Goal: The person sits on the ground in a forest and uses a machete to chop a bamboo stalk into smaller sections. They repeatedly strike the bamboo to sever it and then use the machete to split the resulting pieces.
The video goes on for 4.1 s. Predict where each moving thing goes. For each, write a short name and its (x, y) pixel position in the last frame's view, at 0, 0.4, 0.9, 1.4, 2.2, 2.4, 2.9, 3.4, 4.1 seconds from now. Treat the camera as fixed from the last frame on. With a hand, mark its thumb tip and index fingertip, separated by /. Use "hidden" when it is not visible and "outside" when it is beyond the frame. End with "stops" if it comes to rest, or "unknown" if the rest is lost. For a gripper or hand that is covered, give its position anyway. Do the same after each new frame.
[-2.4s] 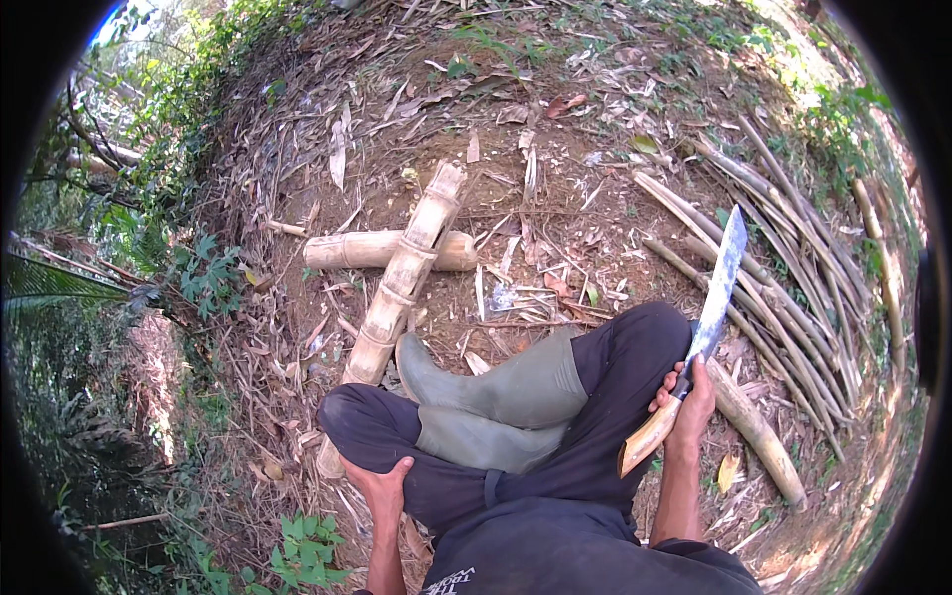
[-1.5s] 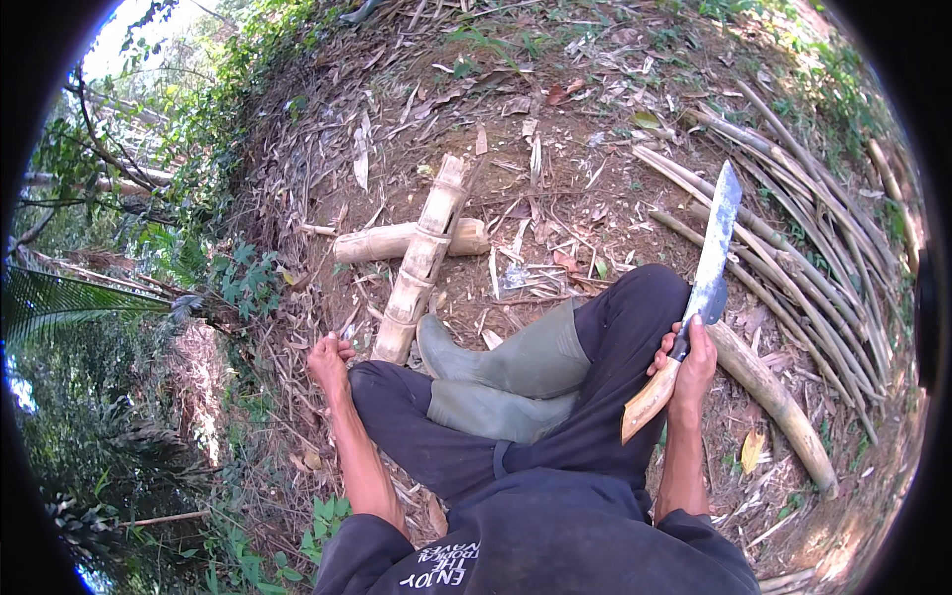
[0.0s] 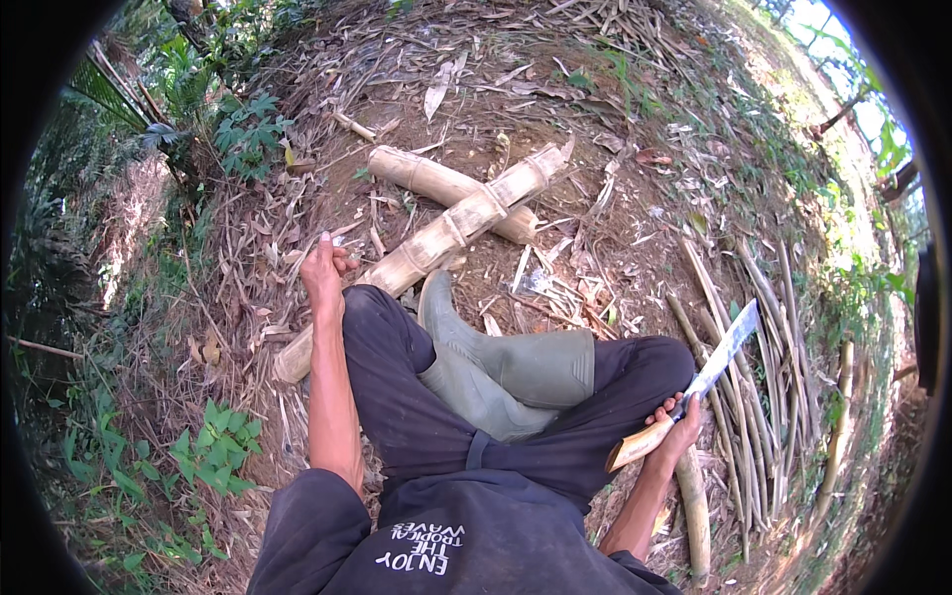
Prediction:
machete with wooden handle: (699, 387) (696, 387) (693, 388) (699, 385) (705, 387) (703, 389) (706, 380) (548, 148) (515, 213)
long thick bamboo stalk: (416, 256) (416, 256) (416, 256) (421, 252) (393, 229) (392, 231) (357, 238) (318, 251) (342, 253)
left hand: (326, 235)/(342, 244) (339, 243)/(346, 233) (333, 262)/(337, 255) (373, 291)/(363, 269) (358, 266)/(345, 243) (370, 279)/(347, 241) (330, 292)/(326, 244) (277, 308)/(283, 252) (296, 319)/(296, 255)
right hand: (700, 394)/(680, 395) (697, 395)/(676, 395) (696, 396)/(674, 396) (699, 395)/(679, 398) (706, 398)/(686, 402) (706, 399)/(687, 403) (695, 389)/(683, 397) (558, 224)/(558, 220) (526, 238)/(529, 247)

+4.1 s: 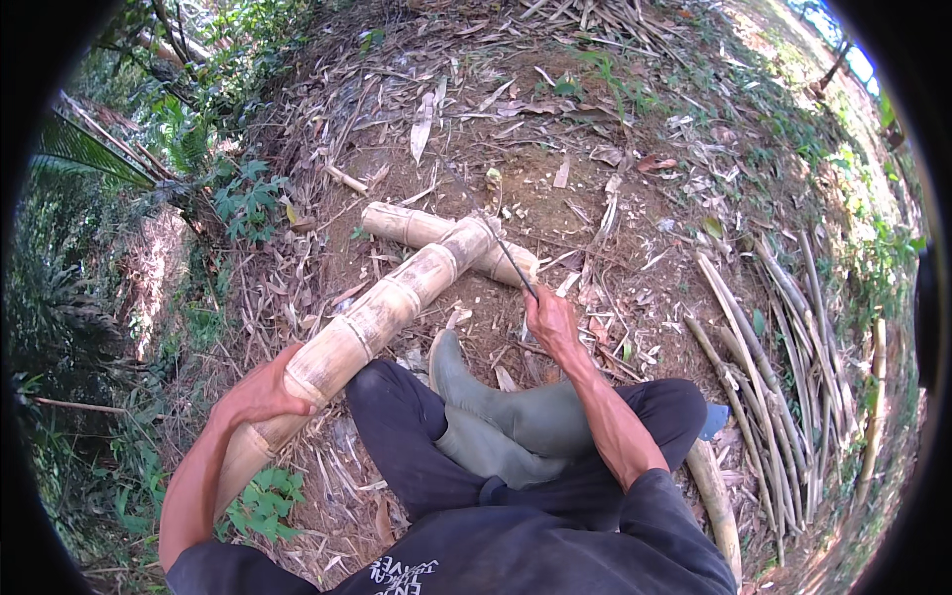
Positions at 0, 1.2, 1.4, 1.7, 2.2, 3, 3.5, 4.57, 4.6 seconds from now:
machete with wooden handle: (513, 265) (534, 262) (531, 248) (571, 145) (544, 287) (552, 153) (527, 155) (535, 271) (528, 273)
long thick bamboo stalk: (339, 351) (350, 348) (357, 345) (354, 354) (353, 360) (358, 368) (365, 373) (358, 350) (353, 358)
left hand: (310, 412)/(302, 346) (319, 418)/(309, 343) (324, 413)/(316, 339) (319, 427)/(305, 355) (322, 424)/(312, 356) (329, 439)/(307, 371) (338, 444)/(323, 378) (324, 406)/(326, 343) (323, 409)/(325, 346)
right hand: (527, 291)/(533, 297) (540, 280)/(547, 281) (546, 287)/(553, 299) (529, 253)/(531, 255) (537, 314)/(549, 326) (526, 277)/(535, 272) (517, 267)/(526, 266) (533, 311)/(539, 316) (531, 314)/(536, 321)

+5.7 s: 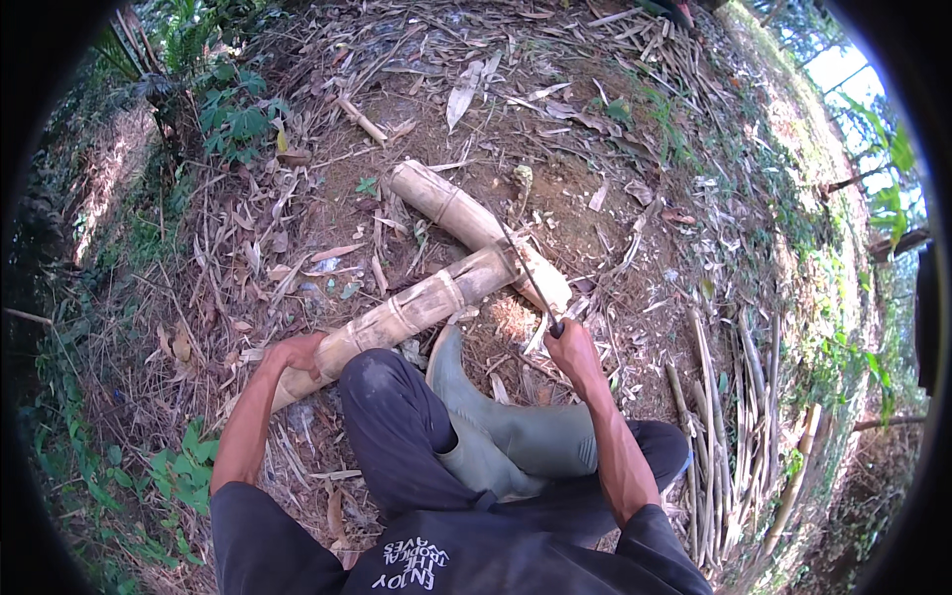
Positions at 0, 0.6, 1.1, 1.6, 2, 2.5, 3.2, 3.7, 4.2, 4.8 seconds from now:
machete with wooden handle: (535, 287) (526, 282) (466, 257) (446, 266) (496, 257) (521, 265) (531, 269) (456, 257) (453, 258) (394, 273)
left hand: (320, 378)/(331, 335) (463, 302)/(450, 260) (470, 294)/(456, 256) (471, 294)/(457, 259) (474, 298)/(460, 262) (477, 296)/(463, 258) (475, 292)/(461, 250) (470, 295)/(449, 255) (470, 291)/(452, 255) (470, 293)/(453, 263)
right hand: (550, 335)/(557, 335) (538, 327)/(550, 330) (540, 313)/(548, 299) (527, 320)/(533, 307) (554, 317)/(561, 310) (573, 322)/(573, 315) (570, 327)/(579, 319) (530, 317)/(535, 303) (530, 314)/(532, 302) (511, 319)/(514, 298)

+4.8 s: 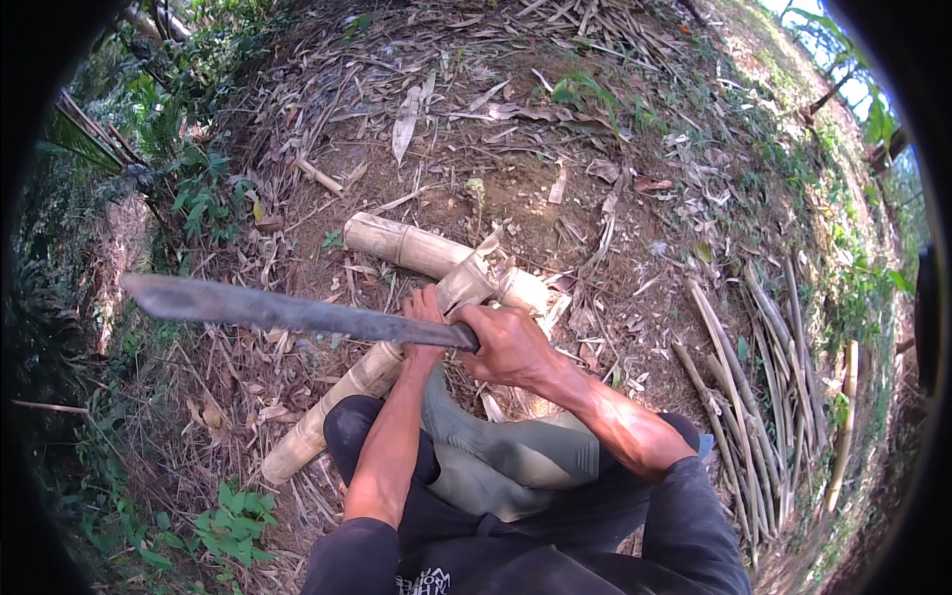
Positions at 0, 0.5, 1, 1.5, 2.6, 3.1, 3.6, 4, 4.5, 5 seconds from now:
machete with wooden handle: (350, 321) (516, 290) (315, 356) (393, 282) (297, 356) (318, 357) (377, 275) (517, 269) (495, 261) (324, 348)
right hand: (474, 341)/(471, 320) (561, 330)/(565, 324) (462, 344)/(455, 319) (505, 328)/(503, 312) (464, 321)/(460, 301) (475, 334)/(471, 316) (497, 318)/(497, 305) (580, 322)/(574, 312) (533, 310)/(534, 295) (500, 317)/(502, 304)

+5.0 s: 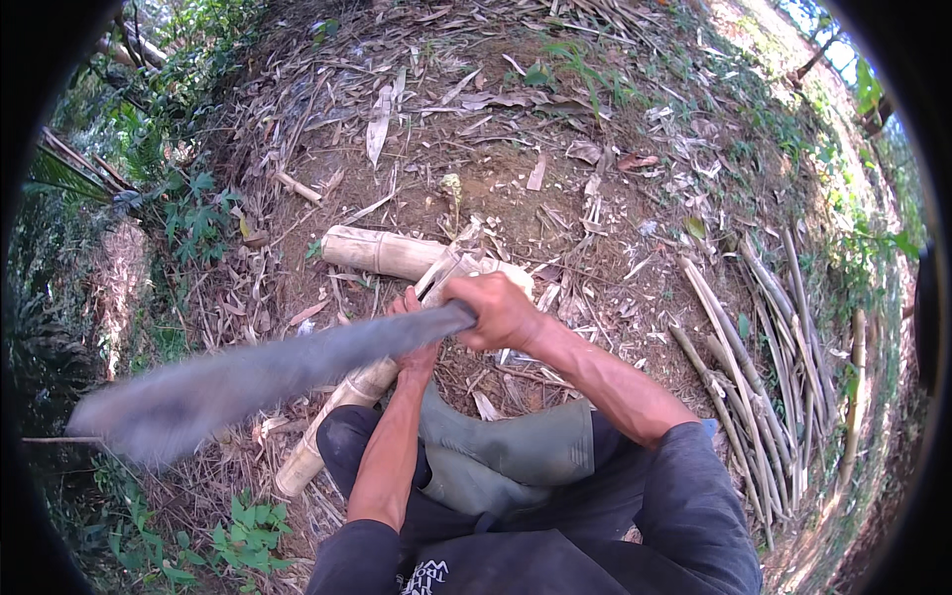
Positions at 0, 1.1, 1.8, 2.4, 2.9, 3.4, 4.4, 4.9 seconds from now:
machete with wooden handle: (312, 360) (439, 272) (511, 270) (506, 256) (495, 268) (522, 285) (500, 267) (497, 264)
long thick bamboo stalk: (369, 379) (373, 368) (371, 370) (369, 359) (371, 365) (370, 375) (368, 364) (375, 360)
right hand: (484, 317)/(485, 303) (512, 309)/(513, 296) (566, 299)/(567, 293) (563, 307)/(565, 305) (551, 317)/(552, 305) (576, 315)/(572, 306) (559, 315)/(560, 304) (538, 302)/(536, 292)

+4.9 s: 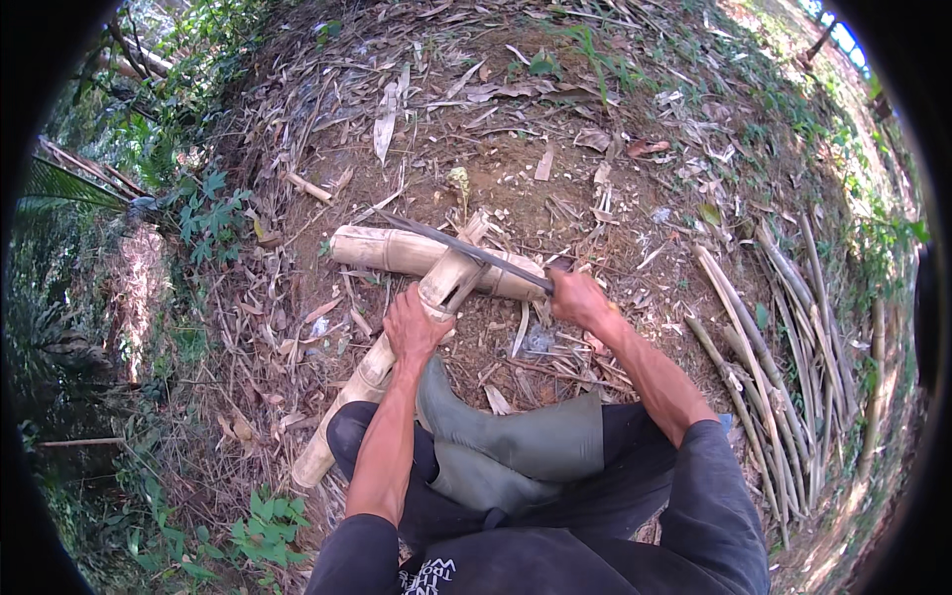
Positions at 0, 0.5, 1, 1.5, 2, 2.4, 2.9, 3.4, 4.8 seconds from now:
machete with wooden handle: (488, 259) (312, 352) (266, 487) (517, 276) (245, 491) (383, 290) (438, 275) (479, 262) (258, 461)
long thick bamboo stalk: (376, 361) (369, 369) (425, 276) (367, 367) (419, 283) (370, 360) (367, 364) (375, 362) (445, 275)
left hand: (445, 317)/(412, 282) (442, 323)/(412, 286) (425, 320)/(401, 297) (442, 323)/(410, 284) (433, 324)/(401, 298) (436, 323)/(404, 290) (439, 324)/(409, 291) (445, 319)/(414, 286) (439, 330)/(412, 297)
right hand: (532, 295)/(530, 285) (482, 312)/(484, 295) (412, 348)/(410, 332) (568, 318)/(569, 317) (395, 356)/(384, 330) (486, 314)/(480, 301) (514, 310)/(509, 298) (538, 306)/(537, 296) (440, 337)/(439, 323)

